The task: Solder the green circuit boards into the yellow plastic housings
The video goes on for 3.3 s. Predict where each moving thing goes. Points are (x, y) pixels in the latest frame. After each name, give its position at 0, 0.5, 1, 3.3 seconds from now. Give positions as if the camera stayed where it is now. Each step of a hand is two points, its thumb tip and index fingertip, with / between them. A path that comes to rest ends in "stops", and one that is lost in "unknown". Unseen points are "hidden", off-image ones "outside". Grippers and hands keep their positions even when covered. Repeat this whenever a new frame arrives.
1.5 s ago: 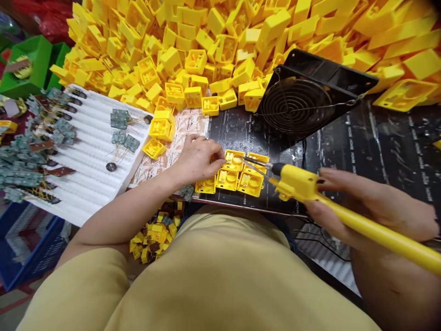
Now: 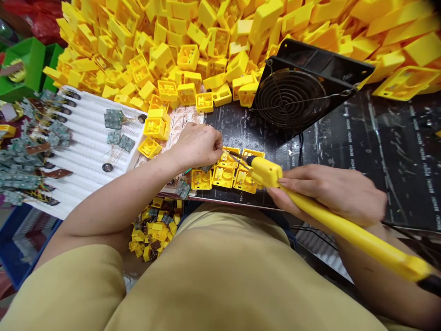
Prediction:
yellow soldering iron: (293, 194) (316, 187) (303, 197) (273, 176)
green circuit board with wired buzzer: (114, 119) (114, 119) (114, 119) (134, 119)
left hand: (215, 150)/(216, 152) (215, 150)/(215, 152) (214, 159)/(213, 162) (129, 103)/(128, 106)
right hand: (273, 187)/(283, 192) (295, 179)/(319, 152) (283, 200)/(288, 189) (244, 173)/(236, 156)

